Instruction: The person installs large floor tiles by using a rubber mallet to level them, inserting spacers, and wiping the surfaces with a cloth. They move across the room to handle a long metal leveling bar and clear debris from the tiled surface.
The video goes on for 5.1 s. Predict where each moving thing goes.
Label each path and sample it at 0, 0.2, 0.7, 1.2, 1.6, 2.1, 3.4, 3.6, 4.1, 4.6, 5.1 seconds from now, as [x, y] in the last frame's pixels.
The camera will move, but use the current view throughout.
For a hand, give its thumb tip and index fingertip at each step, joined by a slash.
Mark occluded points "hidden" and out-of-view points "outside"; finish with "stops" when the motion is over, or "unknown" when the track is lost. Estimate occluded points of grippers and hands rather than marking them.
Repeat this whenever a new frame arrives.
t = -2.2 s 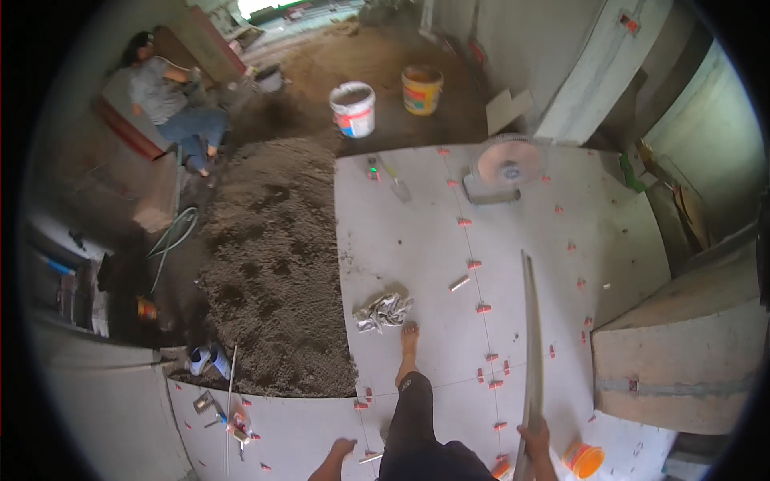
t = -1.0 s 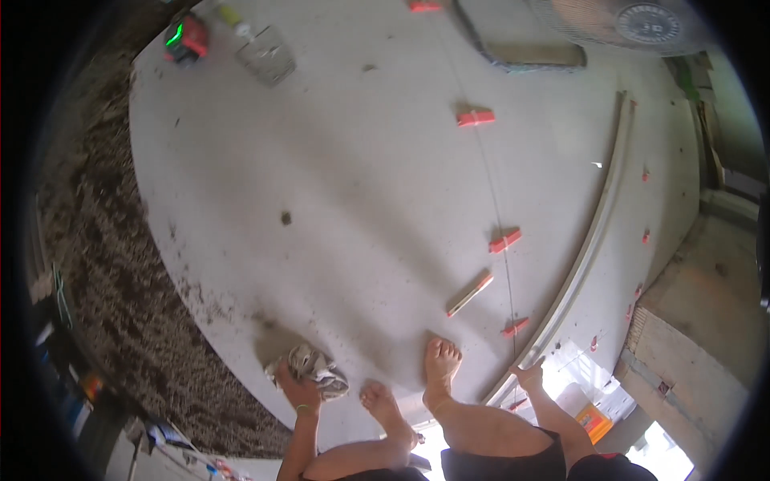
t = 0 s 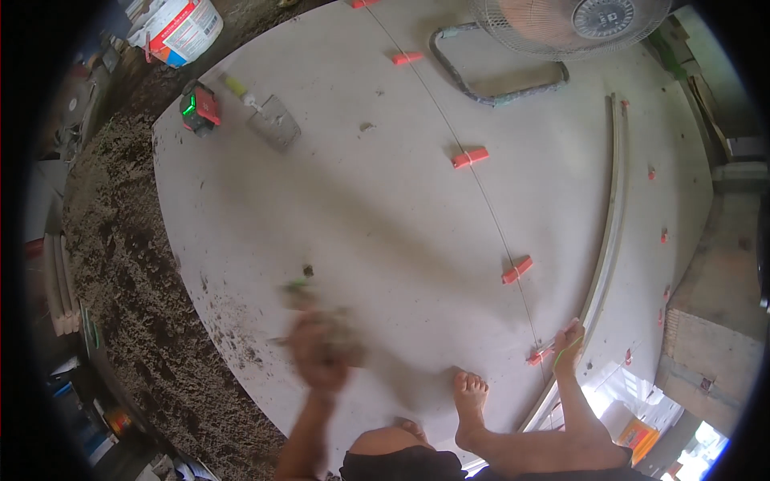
crumpled grey-white cloth: [327, 337] [474, 319] [209, 291] [433, 259] [407, 182] [243, 314] [248, 391] [282, 412] [250, 355] [252, 301] [238, 321]
trowel with yellow-green handle: [266, 114] [266, 114] [266, 114] [266, 114] [266, 114] [266, 114] [266, 114] [266, 114] [266, 114] [266, 114] [319, 28]
small stick with red tip: [558, 342] [572, 335] [574, 330] [576, 319] [578, 307] [578, 307] hidden hidden hidden hidden hidden
left hand: [342, 338]/[331, 316] [490, 344]/[504, 326] [221, 291]/[211, 271] [454, 278]/[454, 238] [411, 180]/[423, 151] [255, 305]/[241, 291] [263, 370]/[245, 359] [303, 395]/[282, 387] [263, 336]/[248, 322] [296, 300]/[264, 278] [265, 315]/[243, 306]
right hand: [562, 333]/[566, 328] [583, 323]/[586, 322] [581, 314]/[582, 309] [563, 302]/[562, 292] [525, 311]/[527, 301] [526, 322]/[528, 311] [419, 282]/[429, 277] [424, 283]/[436, 275] [442, 207]/[451, 198] [286, 110]/[298, 90] [312, 4]/outside

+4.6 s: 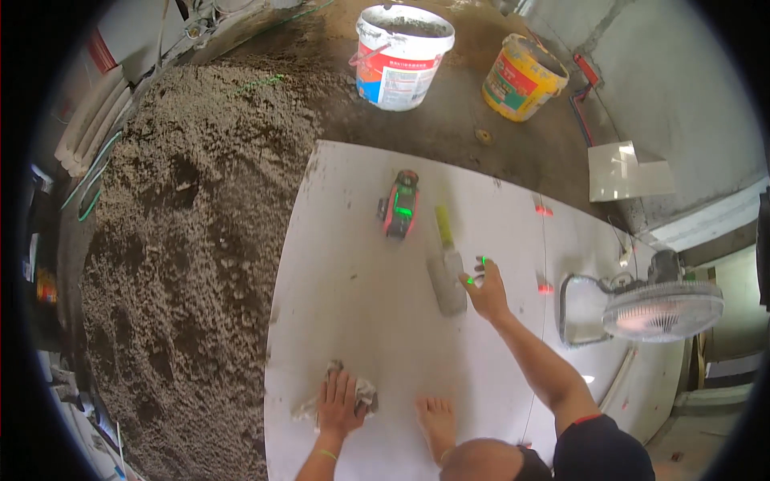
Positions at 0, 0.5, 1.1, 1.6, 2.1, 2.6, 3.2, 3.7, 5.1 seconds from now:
crumpled grey-white cloth: [340, 396] [312, 405] [292, 373] [449, 316] [494, 327] [466, 305] [508, 217] [301, 248] [316, 244]
trowel with yellow-green handle: [448, 267] [519, 223] [559, 244] [559, 237] stops
left hand: [366, 406]/[356, 379] [326, 401]/[311, 383] [301, 379]/[282, 361] [435, 322]/[427, 309] [385, 352]/[371, 337] [348, 351]/[328, 334] [356, 362]/[330, 346] [358, 351]/[335, 335] [348, 365]/[317, 357]
right hand: [465, 276]/[478, 262] [522, 190]/[530, 191] [571, 217]/[579, 220] [452, 318]/[442, 312] [497, 353]/[488, 327] [470, 328]/[458, 314] [510, 229]/[503, 206] [302, 261]/[296, 246] [318, 257]/[317, 250]

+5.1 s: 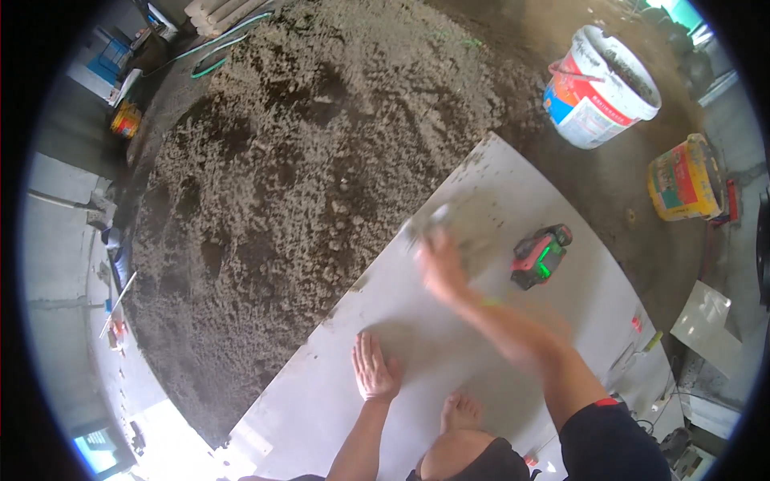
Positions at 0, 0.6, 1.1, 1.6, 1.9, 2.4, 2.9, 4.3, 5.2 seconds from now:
crumpled grey-white cloth: [436, 234] [504, 143] [506, 149] [589, 199] [596, 295] [342, 311] [414, 345] outside outside
left hand: [396, 361]/[373, 338] [418, 324]/[395, 295] [414, 327]/[389, 302] [417, 325]/[394, 300] [428, 322]/[409, 298] [334, 363]/[313, 335] [326, 459]/[310, 446] outside outside
right hand: [431, 249]/[433, 241] [497, 149]/[497, 144] [513, 162]/[505, 152] [589, 212]/[581, 205] [584, 308]/[588, 283] [331, 335]/[335, 314] [417, 351]/[413, 323] [343, 402]/[326, 389] [332, 419]/[310, 409]

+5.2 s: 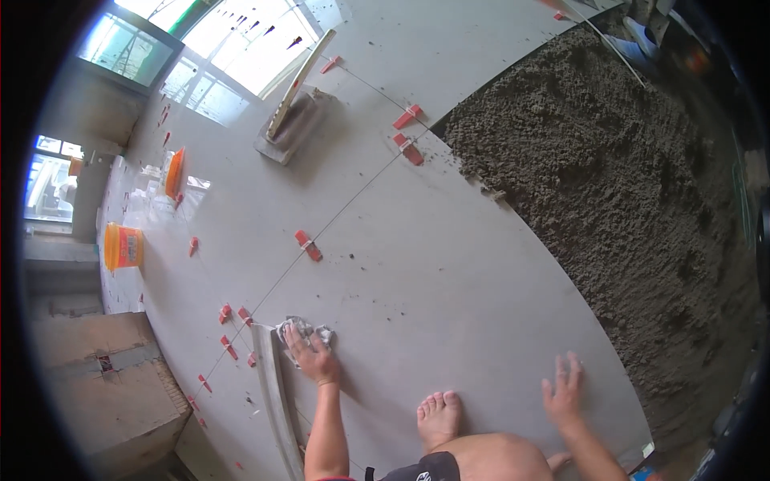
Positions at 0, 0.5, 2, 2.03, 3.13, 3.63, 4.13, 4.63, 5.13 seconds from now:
crumpled grey-white cloth: [303, 338] [573, 236] [447, 142] [436, 145] [520, 195] [476, 238] [500, 301] [588, 340] [591, 355]
left hand: [313, 334]/[296, 322] [567, 255]/[579, 233] [447, 152]/[450, 133] [433, 155]/[433, 133] [503, 207]/[510, 186] [499, 250]/[497, 232] [453, 332]/[462, 306] [474, 287]/[471, 264] [523, 293]/[523, 267]
right hand: [549, 383]/[562, 359] [546, 379]/[560, 354] [546, 379]/[559, 355] [547, 379]/[559, 355] [546, 374]/[558, 349] [542, 372]/[555, 348] [487, 310]/[495, 286] [572, 354]/[578, 337] [578, 369]/[582, 356]

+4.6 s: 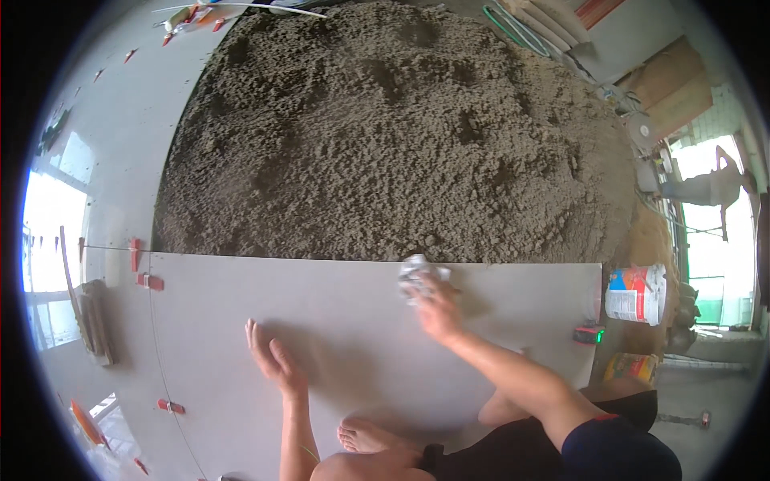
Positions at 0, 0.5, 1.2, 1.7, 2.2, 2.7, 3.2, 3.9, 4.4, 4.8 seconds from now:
crumpled grey-white cloth: [420, 279] [436, 287] [530, 273] [472, 350] [490, 328] [551, 289] [594, 277] [612, 297] [601, 279] [608, 298]
left hand: [272, 344]/[256, 327] [309, 313]/[291, 292] [316, 310]/[301, 288] unknown
right hand: [419, 301]/[406, 287] [436, 307]/[427, 296] [525, 295]/[523, 278] [479, 365]/[470, 354] [492, 339]/[490, 322] [552, 305]/[544, 294] [588, 280]/[587, 271] [610, 295]/[610, 291] [597, 285]/[599, 276] [609, 299]/[610, 293]

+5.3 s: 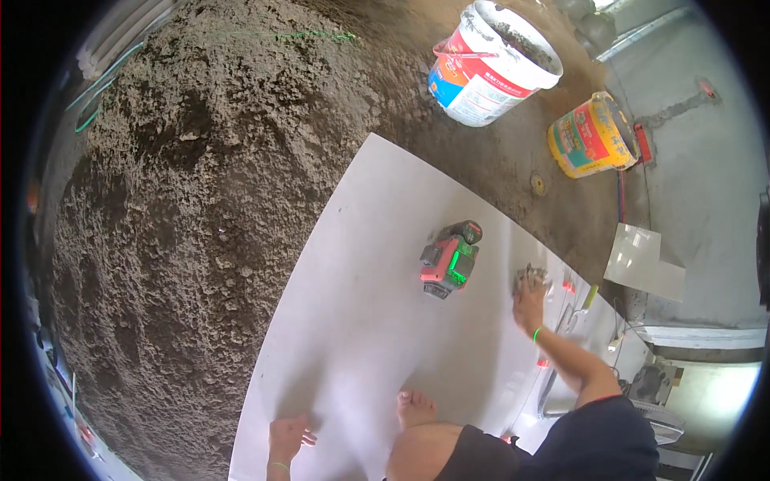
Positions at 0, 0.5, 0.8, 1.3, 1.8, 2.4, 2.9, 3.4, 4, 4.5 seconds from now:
crumpled grey-white cloth: [531, 283] [382, 304] [327, 293] [327, 313] [347, 376] [407, 411] [240, 328] [225, 458] outside outside
left hand: [305, 418]/[310, 430] [307, 416]/[311, 427] [309, 415]/[318, 415] [323, 398]/[321, 393] [362, 380]/[347, 357] [414, 428]/[424, 415] [268, 356]/[278, 337] [249, 470]/[242, 461] outside outside
right hand: [518, 292]/[524, 275] [363, 319]/[372, 292] [335, 319]/[323, 293] [333, 339]/[317, 322] [365, 363]/[358, 357] [490, 434]/[488, 422] [466, 411]/[461, 400] [431, 373]/[433, 364] [316, 460]/[326, 452] [293, 447]/[298, 441]

